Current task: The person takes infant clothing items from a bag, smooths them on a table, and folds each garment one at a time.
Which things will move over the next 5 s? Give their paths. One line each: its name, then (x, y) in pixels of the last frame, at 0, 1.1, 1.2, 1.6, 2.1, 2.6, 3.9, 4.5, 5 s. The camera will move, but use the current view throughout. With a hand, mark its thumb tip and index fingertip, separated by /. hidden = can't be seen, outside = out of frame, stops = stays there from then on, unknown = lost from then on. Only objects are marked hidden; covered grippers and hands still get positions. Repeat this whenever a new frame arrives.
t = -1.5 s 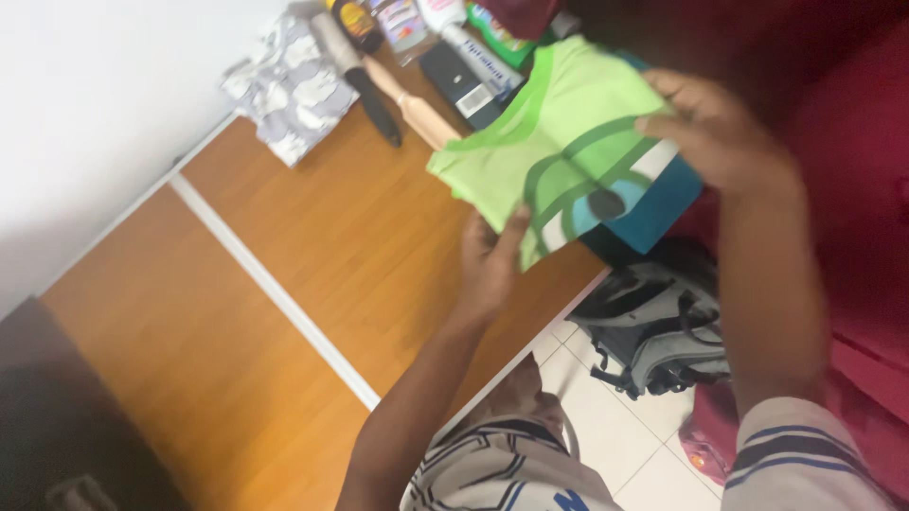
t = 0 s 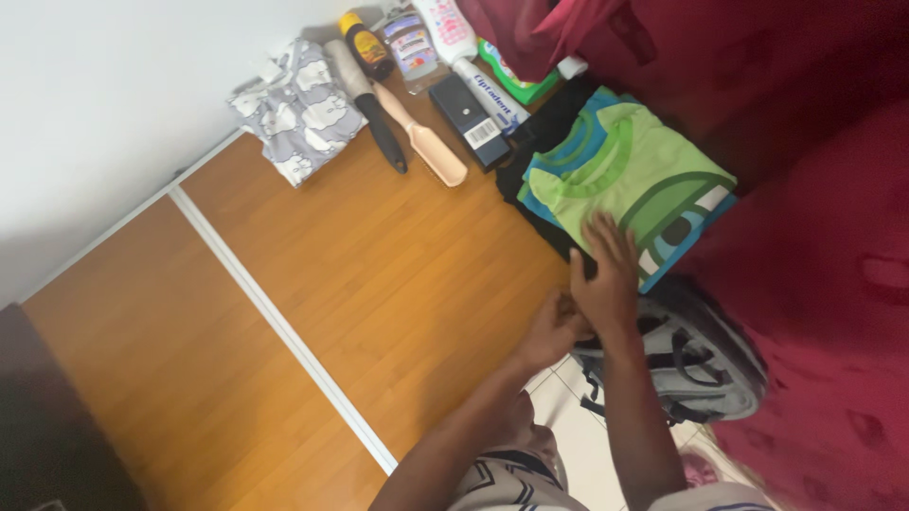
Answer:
left hand: (585, 315)/(582, 296) (322, 434)/(304, 385) (263, 477)/(228, 431) outside outside outside outside outside outside
right hand: (574, 253)/(586, 220) (267, 370)/(252, 372) (188, 426)/(173, 430) outside outside outside outside outside (309, 472)/(292, 463)

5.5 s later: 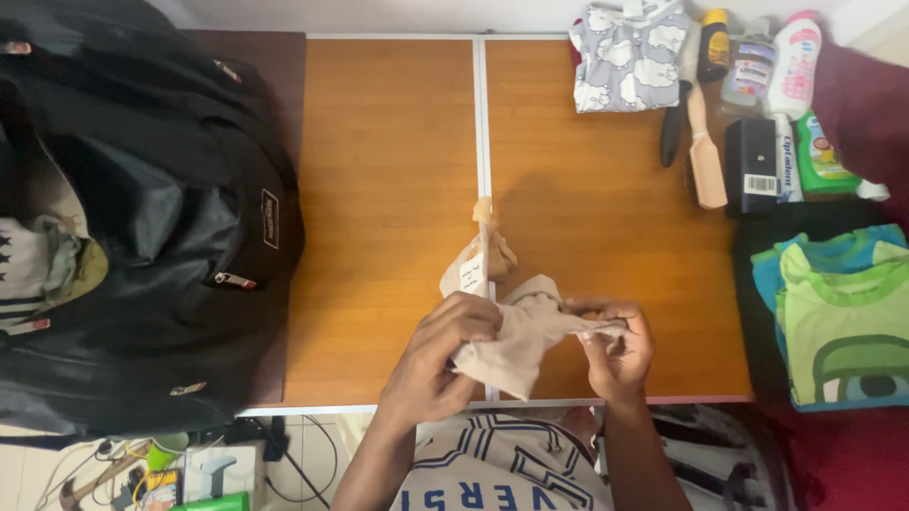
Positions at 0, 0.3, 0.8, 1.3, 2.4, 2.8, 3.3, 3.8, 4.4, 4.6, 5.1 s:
beige romper with orange sleeves: (504, 315) (488, 330) (481, 327) (508, 406) (481, 285) (527, 51) (479, 173) (483, 229) (496, 245) stops
left hand: (482, 353)/(484, 333) (504, 392)/(490, 369) (477, 382)/(463, 359) (427, 489)/(442, 467) (453, 225)/(448, 187) (439, 62)/outside (437, 264)/(437, 243) (394, 322)/(417, 308) (489, 252)/(495, 236) (501, 213)/(505, 186) (514, 174)/(495, 126)
right hand: (581, 327)/(594, 316) (550, 363)/(559, 336) (652, 354)/(648, 339) (755, 488)/(726, 469) (545, 203)/(541, 195) (720, 113)/(759, 75) (583, 264)/(579, 251) (563, 353)/(553, 345) (547, 256)/(550, 233) (522, 200)/(537, 165) (558, 192)/(600, 153)

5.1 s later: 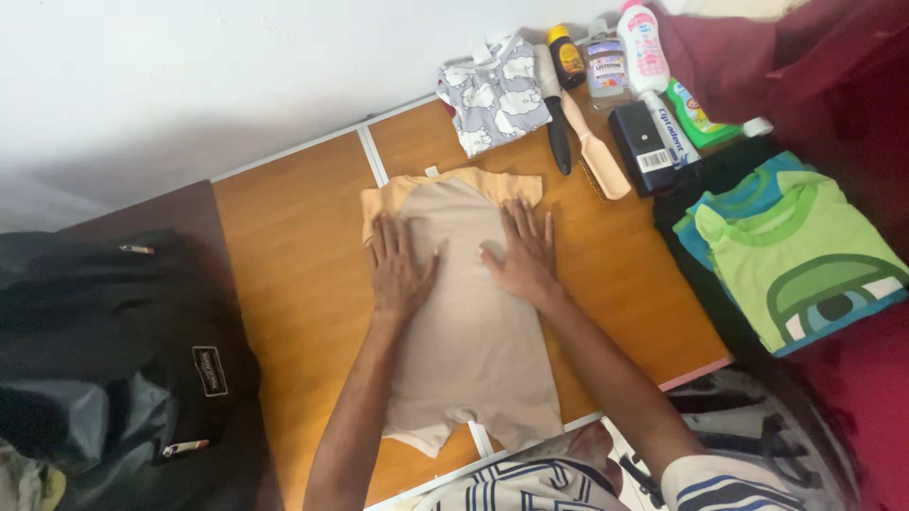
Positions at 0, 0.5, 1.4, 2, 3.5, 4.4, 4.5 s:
left hand: (435, 252)/(401, 217) (436, 291)/(393, 254) (430, 443)/(402, 409) (469, 422)/(445, 436) (515, 408)/(515, 428) (428, 435)/(407, 445) (431, 436)/(412, 445)
right hand: (482, 253)/(505, 204) (499, 275)/(523, 224) (492, 344)/(504, 292) (528, 288)/(530, 282) (462, 210)/(473, 172) (390, 243)/(395, 217) (370, 244)/(376, 218)

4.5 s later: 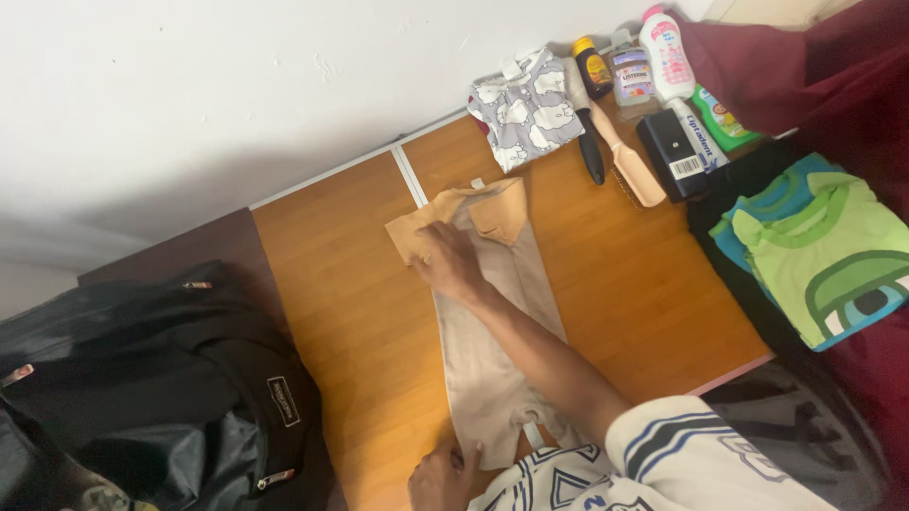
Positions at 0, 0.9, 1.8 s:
beige romper with orange sleeves: (494, 321) (505, 317) (512, 325)
left hand: (478, 446)/(459, 455) (526, 455)/(515, 452) (492, 472)/(494, 441)
right hand: (415, 257)/(421, 231) (491, 207)/(488, 198) (529, 266)/(511, 248)

